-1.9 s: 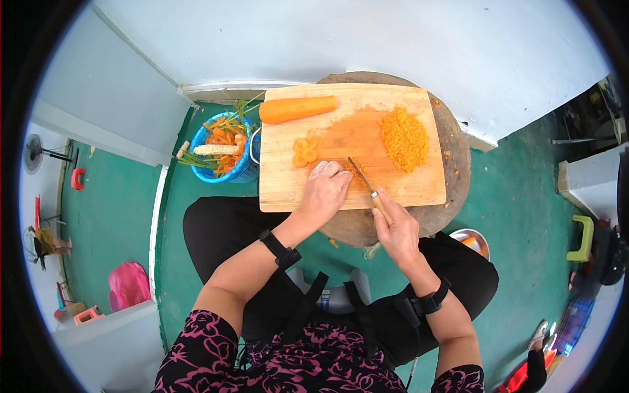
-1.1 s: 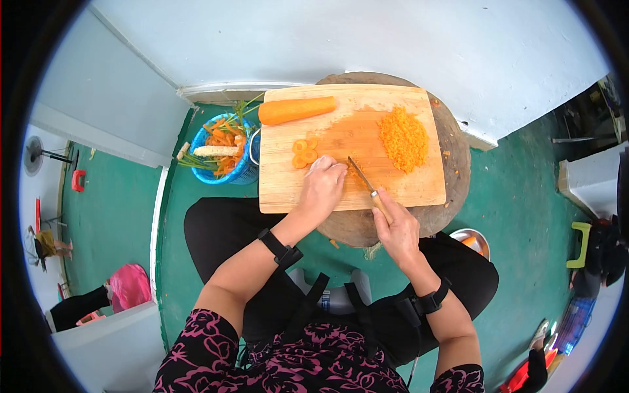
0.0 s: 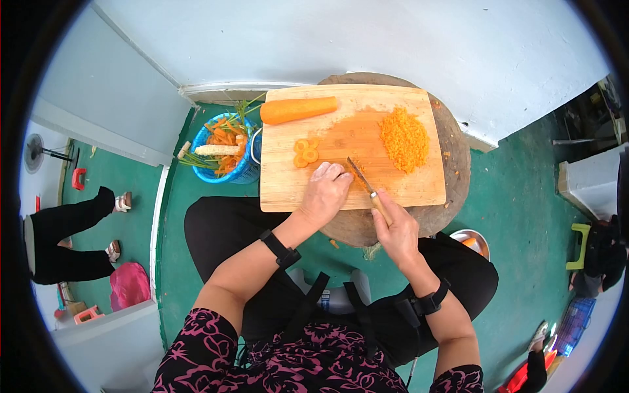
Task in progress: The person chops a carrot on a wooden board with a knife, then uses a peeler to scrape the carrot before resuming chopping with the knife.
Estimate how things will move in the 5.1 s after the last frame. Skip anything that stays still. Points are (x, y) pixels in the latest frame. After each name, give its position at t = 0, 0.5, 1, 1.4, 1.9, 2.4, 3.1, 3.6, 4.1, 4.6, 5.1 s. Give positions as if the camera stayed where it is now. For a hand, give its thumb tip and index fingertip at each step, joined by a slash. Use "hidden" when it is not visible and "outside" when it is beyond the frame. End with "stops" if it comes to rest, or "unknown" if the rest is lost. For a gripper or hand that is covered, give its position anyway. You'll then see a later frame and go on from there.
small knife with wooden handle: (370, 190) (374, 187) (372, 189) (372, 190) (369, 190) (365, 190) (387, 176) (397, 175) (387, 175) (385, 173) (372, 182)
small bunch of carrot strips: (353, 178) (354, 177) (353, 177) (353, 178) (352, 178) (355, 172) (384, 165) (394, 163) (387, 163) hidden hidden
small stack of carrot slices: (310, 154) (310, 154) (310, 154) (310, 154) (310, 154) hidden hidden (312, 155) (310, 153) (344, 174) (344, 172)
left hand: (346, 181)/(348, 177) (347, 180)/(348, 178) (347, 180)/(348, 177) (347, 181)/(347, 177) (345, 181)/(346, 177) (333, 167)/(330, 165) (319, 156)/(317, 153) (312, 166)/(307, 144) (310, 162)/(307, 144) (343, 182)/(340, 164) (341, 181)/(341, 175)
right hand: (375, 212)/(380, 191) (378, 210)/(383, 189) (377, 211)/(383, 190) (376, 212)/(382, 191) (373, 212)/(379, 190) (371, 210)/(378, 193) (388, 196)/(399, 193) (397, 194)/(408, 191) (391, 197)/(401, 192) (390, 199)/(401, 183) (380, 200)/(386, 183)

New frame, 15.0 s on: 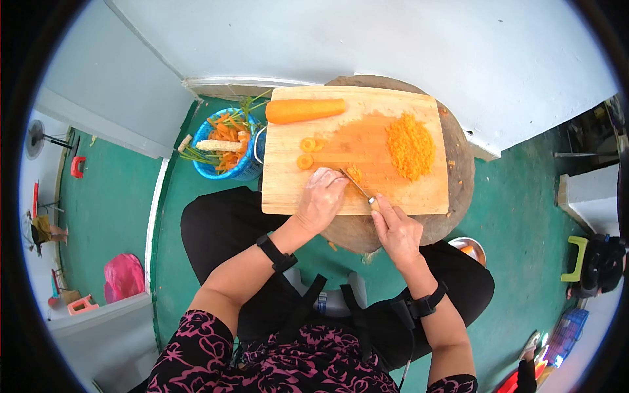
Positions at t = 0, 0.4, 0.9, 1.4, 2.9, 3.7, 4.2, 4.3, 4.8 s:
small knife with wooden handle: (368, 196) (371, 195) (367, 196) (382, 187) (386, 184) (381, 188) (377, 194) (379, 192) (374, 195)
left hand: (342, 185)/(345, 180) (342, 185)/(344, 181) (342, 184)/(345, 182) (344, 179)/(344, 175) (351, 182)/(361, 170) (350, 182)/(347, 172) (351, 184)/(348, 167) (351, 183)/(348, 168) (352, 182)/(352, 173)
right hand: (375, 212)/(380, 196) (378, 210)/(383, 196) (376, 213)/(381, 197) (388, 203)/(391, 193) (392, 201)/(395, 193) (387, 207)/(393, 197) (380, 217)/(390, 199) (382, 216)/(392, 198) (380, 219)/(387, 200)

